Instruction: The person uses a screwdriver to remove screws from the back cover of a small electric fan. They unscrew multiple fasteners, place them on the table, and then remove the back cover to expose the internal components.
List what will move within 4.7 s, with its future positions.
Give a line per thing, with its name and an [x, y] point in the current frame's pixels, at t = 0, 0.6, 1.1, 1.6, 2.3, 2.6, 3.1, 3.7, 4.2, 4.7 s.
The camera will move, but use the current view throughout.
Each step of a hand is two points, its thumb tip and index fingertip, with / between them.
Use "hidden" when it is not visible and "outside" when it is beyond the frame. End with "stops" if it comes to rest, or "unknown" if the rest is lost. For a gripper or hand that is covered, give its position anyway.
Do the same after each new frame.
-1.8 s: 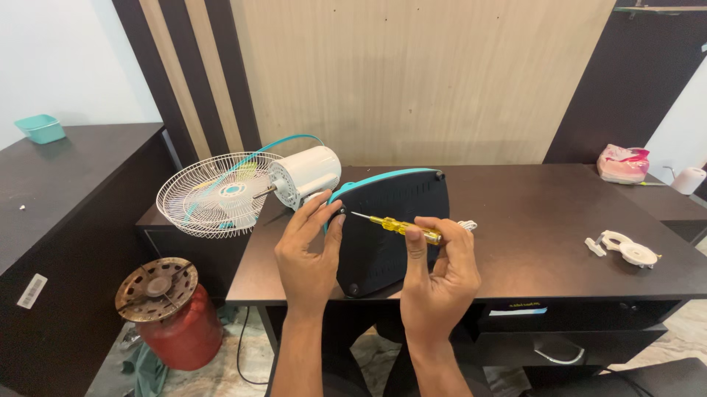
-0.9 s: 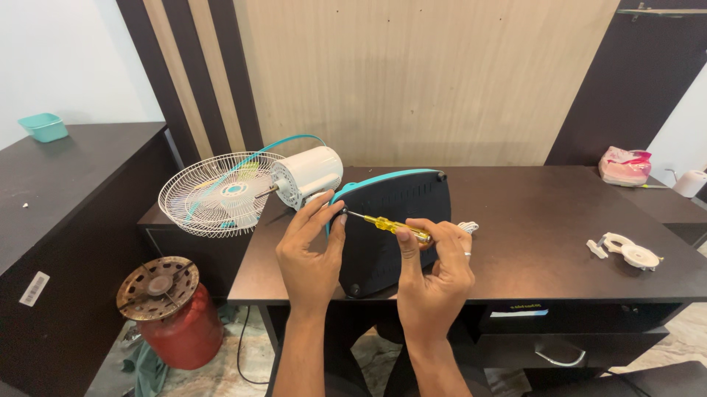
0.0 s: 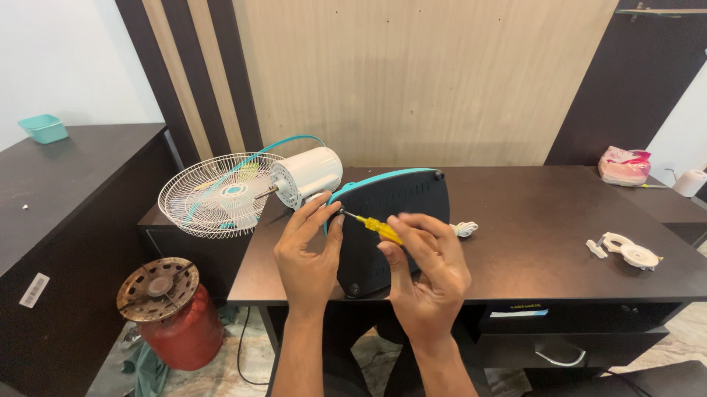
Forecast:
yellow-handled screwdriver: [378, 227] [376, 227] [377, 226] [393, 277] [377, 288] [389, 275] [413, 262] [435, 255] [637, 231] hidden
small black rubber foot with screw: [340, 212] [340, 212] [340, 213] [343, 215] [358, 226] [370, 233] [386, 232] [407, 252] [611, 231] [695, 276]
left hand: [341, 218]/[337, 201] [341, 220]/[336, 201] [341, 220]/[336, 203] [345, 220]/[342, 207] [349, 229]/[355, 219] [367, 233]/[371, 226] [378, 232]/[378, 226] [400, 255]/[401, 248] [403, 246]/[400, 241] [372, 234]/[364, 232]
right hand: [382, 243]/[392, 219] [387, 239]/[391, 221] [393, 240]/[395, 225] [415, 235]/[397, 223] [380, 234]/[357, 227] [381, 234]/[365, 227] [391, 236]/[386, 228] [412, 242]/[405, 250] [614, 226]/[619, 225] [696, 269]/[705, 272]

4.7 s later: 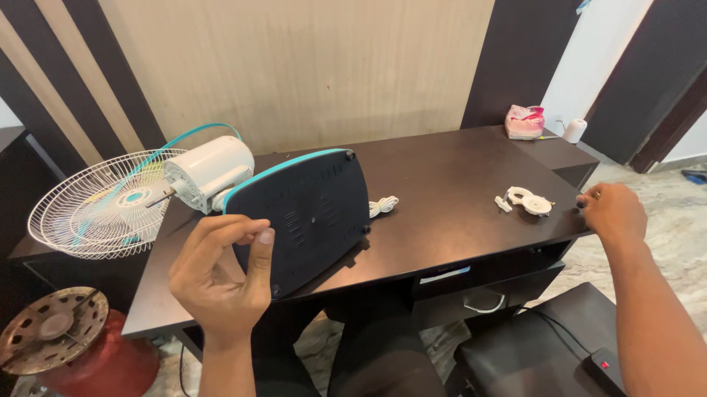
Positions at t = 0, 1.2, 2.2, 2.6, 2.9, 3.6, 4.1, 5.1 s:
yellow-handled screwdriver: hidden [392, 143] [364, 209] [366, 212] [372, 212] [367, 205] [356, 207] [315, 246]
white and teal electric fan with black base: [250, 202] [250, 202] [256, 197] [260, 196] [257, 194] [253, 187] [250, 182] [253, 180]
left hand: [271, 226]/[261, 226] [254, 218]/[223, 190] [292, 263]/[259, 216] [292, 263]/[272, 222] [288, 260]/[273, 223] [284, 254]/[275, 220] [283, 242]/[272, 209] [272, 217]/[267, 205]
right hand: [582, 198]/[589, 200] [392, 111]/[391, 127] [378, 179]/[364, 204] [380, 182]/[366, 205] [385, 185]/[373, 207] [378, 190]/[363, 201] [357, 196]/[353, 198] [330, 230]/[320, 243]

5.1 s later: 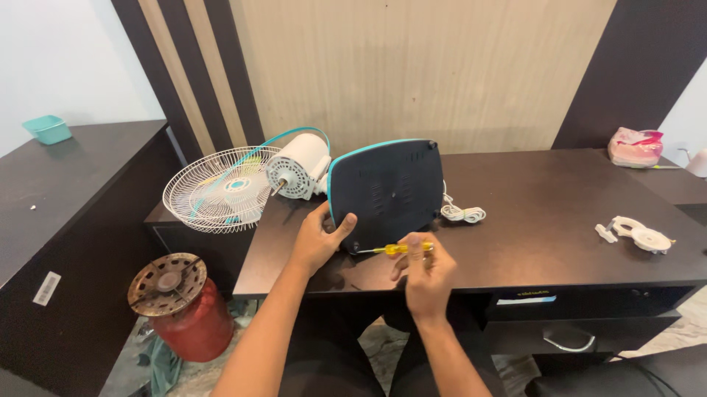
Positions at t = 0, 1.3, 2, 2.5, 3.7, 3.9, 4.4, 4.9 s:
yellow-handled screwdriver: [395, 249] [386, 255] [390, 249] [390, 250] [389, 251] [389, 251] [375, 259] [375, 255]
left hand: [357, 217]/[352, 205] [362, 220]/[356, 216] [337, 201]/[347, 216] [331, 200]/[347, 217] [342, 205]/[351, 216] stops
right hand: [413, 236]/[400, 248] [392, 246]/[387, 252] [387, 245]/[399, 245] [387, 244]/[397, 246] [387, 247]/[398, 247] [383, 251]/[396, 240] [374, 259]/[375, 243] [372, 259]/[384, 245]

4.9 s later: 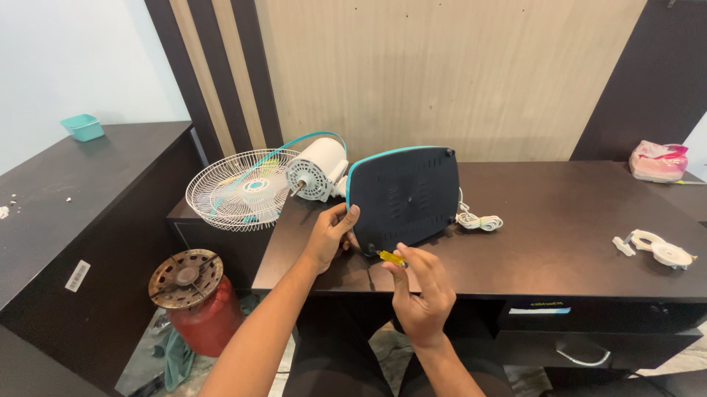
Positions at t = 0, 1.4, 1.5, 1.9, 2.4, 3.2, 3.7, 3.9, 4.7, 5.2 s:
right hand: [388, 261]/[399, 248] [394, 261]/[401, 254] [395, 261]/[394, 254] [381, 268]/[382, 254] [389, 265]/[385, 253] [384, 263]/[390, 250] [385, 263]/[389, 249] [392, 263]/[390, 248] [381, 266]/[388, 249] [400, 261]/[395, 246]

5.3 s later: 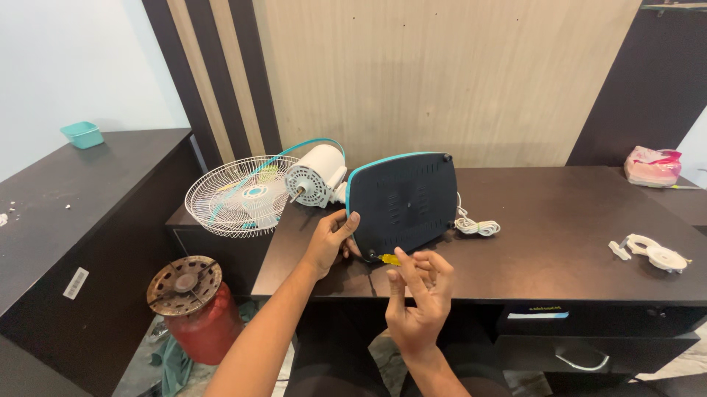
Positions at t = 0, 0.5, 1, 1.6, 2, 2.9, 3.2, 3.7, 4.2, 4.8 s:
yellow-handled screwdriver: [390, 259] [389, 257] [389, 259] [391, 264] [402, 259] [403, 263] [401, 263] [396, 266] [395, 262] [420, 266]
right hand: [390, 268]/[396, 252] [396, 267]/[397, 251] [395, 267]/[390, 259] [387, 267]/[397, 260] [393, 262]/[411, 236] [397, 265]/[408, 251] [395, 266]/[407, 251] [391, 268]/[399, 254] [400, 266]/[402, 255] [426, 263]/[434, 241]

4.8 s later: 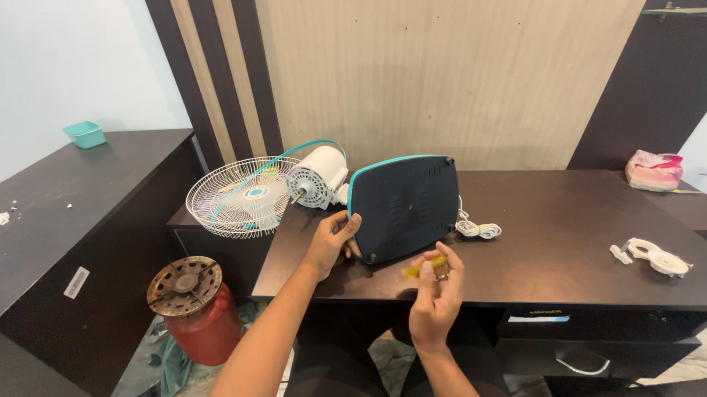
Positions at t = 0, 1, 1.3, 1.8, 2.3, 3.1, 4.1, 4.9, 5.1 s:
yellow-handled screwdriver: [421, 268] [388, 262] [388, 263] [391, 263] [420, 278] [411, 264] stops
left hand: [358, 216]/[366, 225] [358, 216]/[363, 227] [358, 216]/[364, 226] [359, 215]/[364, 226] [379, 247]/[367, 210] [374, 256]/[369, 210] stops
right hand: [428, 265]/[436, 243] [367, 256]/[382, 266] [370, 260]/[380, 258] [374, 264]/[382, 256] [426, 250]/[412, 264] [407, 255]/[403, 262] [398, 262]/[402, 260] [398, 266]/[408, 253] [401, 265]/[410, 253]

